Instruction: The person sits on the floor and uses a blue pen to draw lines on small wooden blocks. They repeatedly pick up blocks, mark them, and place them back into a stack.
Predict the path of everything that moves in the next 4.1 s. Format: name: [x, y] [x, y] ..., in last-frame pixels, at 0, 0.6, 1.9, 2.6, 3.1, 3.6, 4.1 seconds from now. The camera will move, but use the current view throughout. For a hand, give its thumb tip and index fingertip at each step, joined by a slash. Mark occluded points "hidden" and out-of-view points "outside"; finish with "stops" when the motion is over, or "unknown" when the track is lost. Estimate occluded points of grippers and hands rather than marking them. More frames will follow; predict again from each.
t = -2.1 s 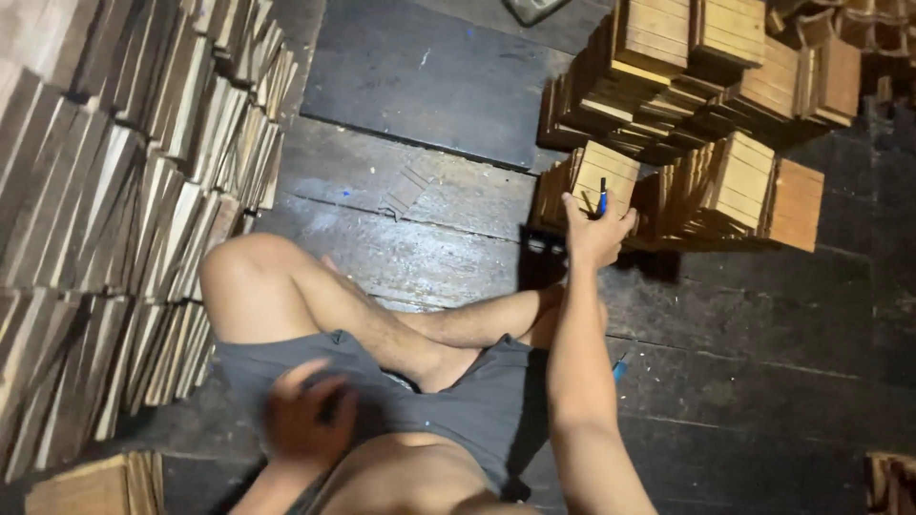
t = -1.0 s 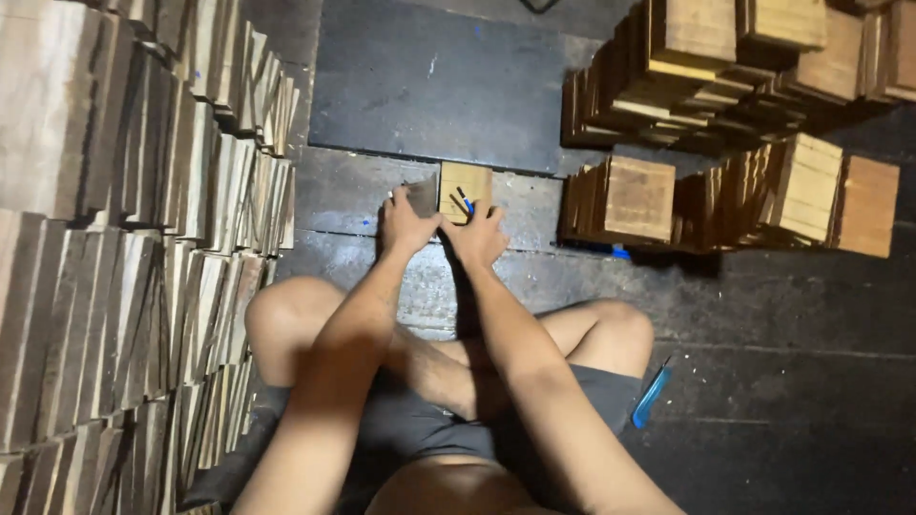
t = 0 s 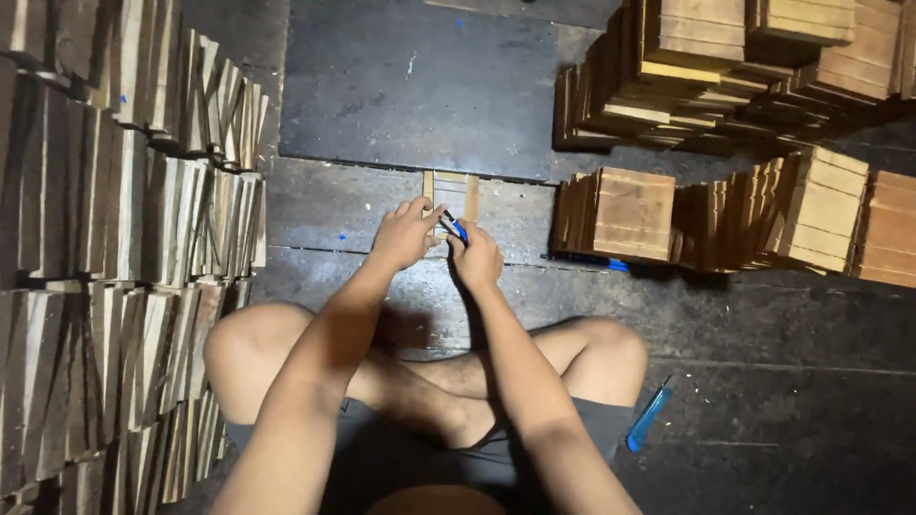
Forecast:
blue pen: [455, 226] [462, 233] [491, 200] [492, 195] [495, 210] [494, 249] [501, 199]
left hand: [436, 241]/[441, 216] [439, 241]/[445, 213] [451, 229]/[453, 202] [450, 229]/[454, 202] [449, 226]/[455, 203] [452, 219]/[455, 201] [453, 215]/[456, 209]
right hand: [450, 236]/[458, 224] [456, 242]/[464, 237] [479, 192]/[486, 196] [479, 188]/[488, 194] [486, 200]/[491, 205] [478, 237]/[486, 246] [492, 188]/[499, 195]

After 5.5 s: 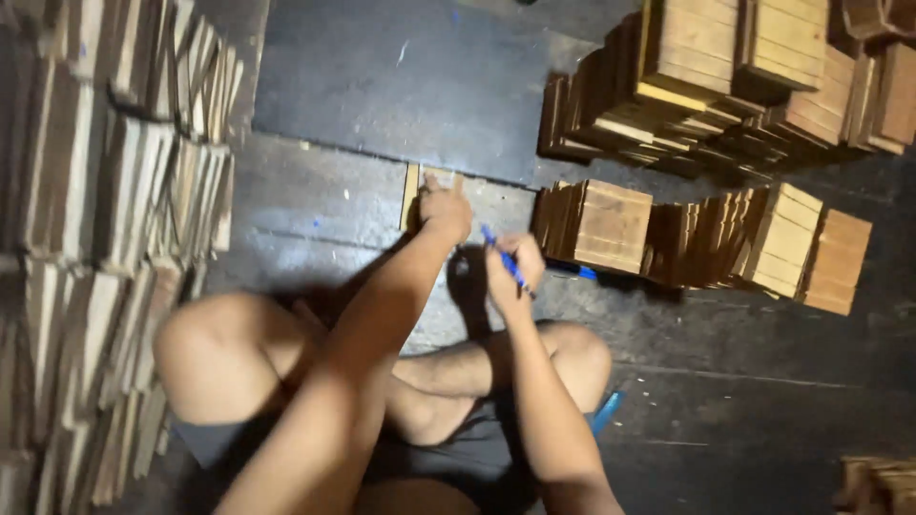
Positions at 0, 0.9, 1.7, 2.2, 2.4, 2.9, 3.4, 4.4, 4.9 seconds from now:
blue pen: [507, 262] [407, 192] [428, 128] [424, 129] [411, 173] [421, 130] [479, 268] [441, 262] [443, 253]
left hand: [467, 207]/[455, 186] [466, 225]/[453, 209] [468, 227]/[466, 203] [464, 227]/[459, 199] [475, 220]/[470, 203] [476, 209]/[457, 192] [443, 195]/[461, 175] [426, 211]/[408, 168] [427, 213]/[411, 172]
right hand: [494, 245]/[501, 251] [401, 214]/[405, 203] [419, 153]/[424, 144] [419, 153]/[425, 145] [402, 202]/[403, 190] [393, 143]/[406, 136] [459, 256]/[471, 264] [430, 246]/[441, 261] [436, 238]/[445, 252]

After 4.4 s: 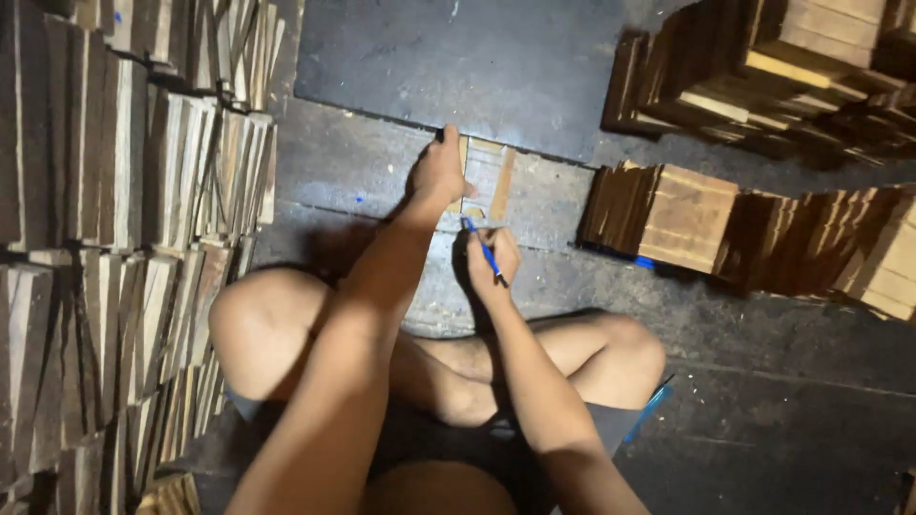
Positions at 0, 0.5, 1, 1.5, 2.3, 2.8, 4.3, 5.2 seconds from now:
blue pen: [485, 250] [488, 242] [485, 241] [497, 248] [489, 243] [509, 145] [499, 102] [502, 112]
right hand: [474, 233]/[485, 250] [481, 225]/[490, 241] [478, 224]/[484, 237] [486, 230]/[493, 241] [477, 228]/[485, 239] [490, 141]/[499, 145] [480, 133]/[488, 125] [491, 138]/[492, 133]

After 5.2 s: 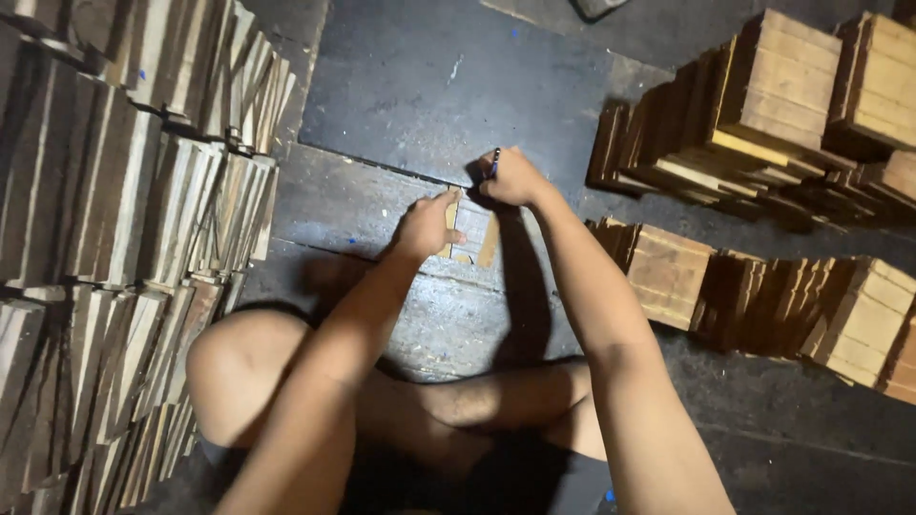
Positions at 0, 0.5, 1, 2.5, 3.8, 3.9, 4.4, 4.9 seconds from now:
blue pen: [494, 164] [498, 165] [512, 173] [509, 182] [457, 191] [457, 198] [523, 190] [484, 235]
clear plastic template: [471, 229] [469, 228] [468, 229] [470, 228] [469, 231] [470, 233] [472, 228] [400, 225]
left hand: [459, 239]/[458, 197] [460, 239]/[458, 198] [459, 240]/[457, 199] [461, 241]/[461, 200] [463, 237]/[455, 207] [465, 237]/[459, 205] [465, 240]/[461, 200] [427, 233]/[414, 202]
right hand: [482, 188]/[483, 183] [477, 181]/[485, 176] [484, 186]/[494, 184] [479, 185]/[491, 188] [480, 203]/[472, 197] [480, 205]/[472, 200] [509, 195]/[517, 189] [459, 257]/[491, 240]

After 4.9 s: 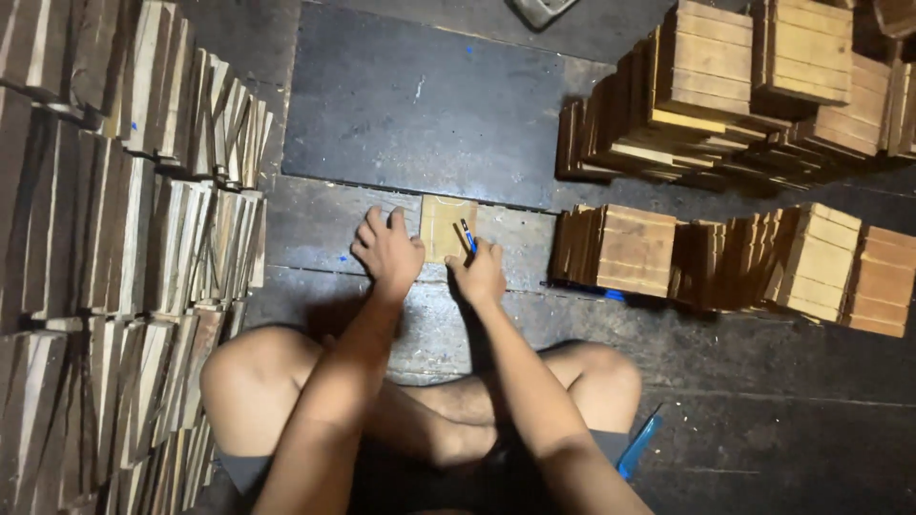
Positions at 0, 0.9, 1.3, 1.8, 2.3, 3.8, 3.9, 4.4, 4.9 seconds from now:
blue pen: [468, 237] [574, 362] [600, 376] [581, 432] [575, 438] [649, 280] [641, 264] [590, 315] [461, 240]
yellowish wooden block: [448, 229] [521, 391] [491, 480] outside outside outside outside outside hidden
brown wooden block: [635, 250] [635, 250] [635, 250] [635, 250] [635, 250] [632, 243] [633, 237] [571, 276] [466, 231]
clear plastic template: [386, 236] [388, 262] [388, 262] [388, 262] [388, 262] [388, 262] [388, 262] [388, 262] [393, 234]
left hand: [414, 241]/[398, 213] [487, 339]/[486, 304] [461, 402]/[466, 367] [429, 441]/[438, 405] outside/[403, 413] outside outside [408, 310]/[394, 263] [398, 250]/[389, 206]
right hand: [446, 260]/[476, 242] [546, 361]/[553, 351] [548, 373]/[551, 362] [535, 434]/[533, 391] [530, 429]/[517, 410] [599, 298]/[658, 274] [592, 283]/[651, 263] [548, 336]/[583, 325] [429, 264]/[479, 249]

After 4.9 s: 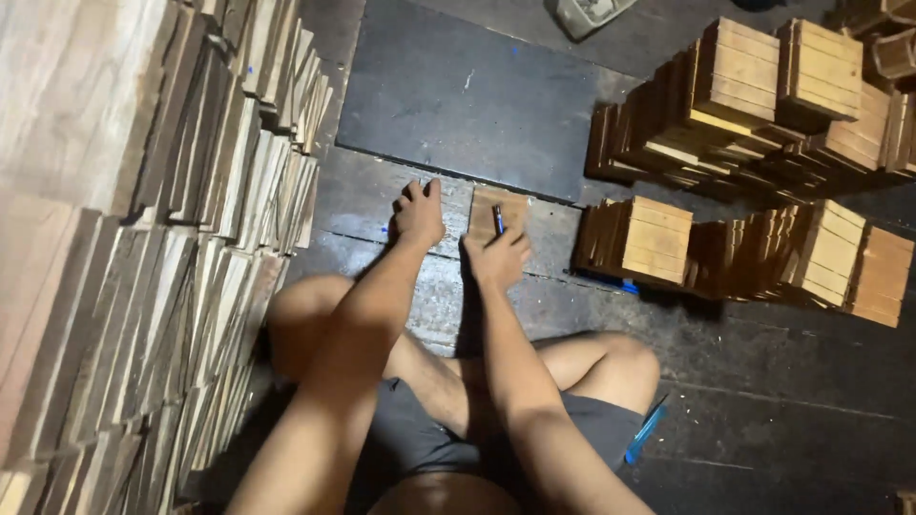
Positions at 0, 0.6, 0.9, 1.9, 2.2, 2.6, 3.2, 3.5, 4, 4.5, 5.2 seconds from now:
blue pen: [498, 220] [509, 242] [503, 233] [565, 243] [563, 252] [540, 233] [531, 225] [523, 270] [537, 212] [535, 247] [531, 267]
clear plastic template: [434, 210] [495, 221] stops
left hand: [437, 225]/[433, 184] [503, 234]/[494, 211] [495, 245]/[500, 211] [492, 237]/[494, 219] [493, 236]/[494, 218] [497, 233]/[494, 215] [496, 228]/[496, 216] [496, 217]/[496, 218] [503, 213]/[497, 217] [507, 210]/[496, 216] [498, 214]/[493, 218]
right hand: [466, 241]/[514, 230] [492, 258]/[508, 233] [496, 249]/[507, 231] [555, 236]/[543, 246] [551, 237]/[545, 234] [528, 220]/[535, 224] [524, 215]/[531, 222] [515, 259]/[523, 266] [528, 204]/[534, 211] [519, 246]/[525, 250] [519, 258]/[527, 264]

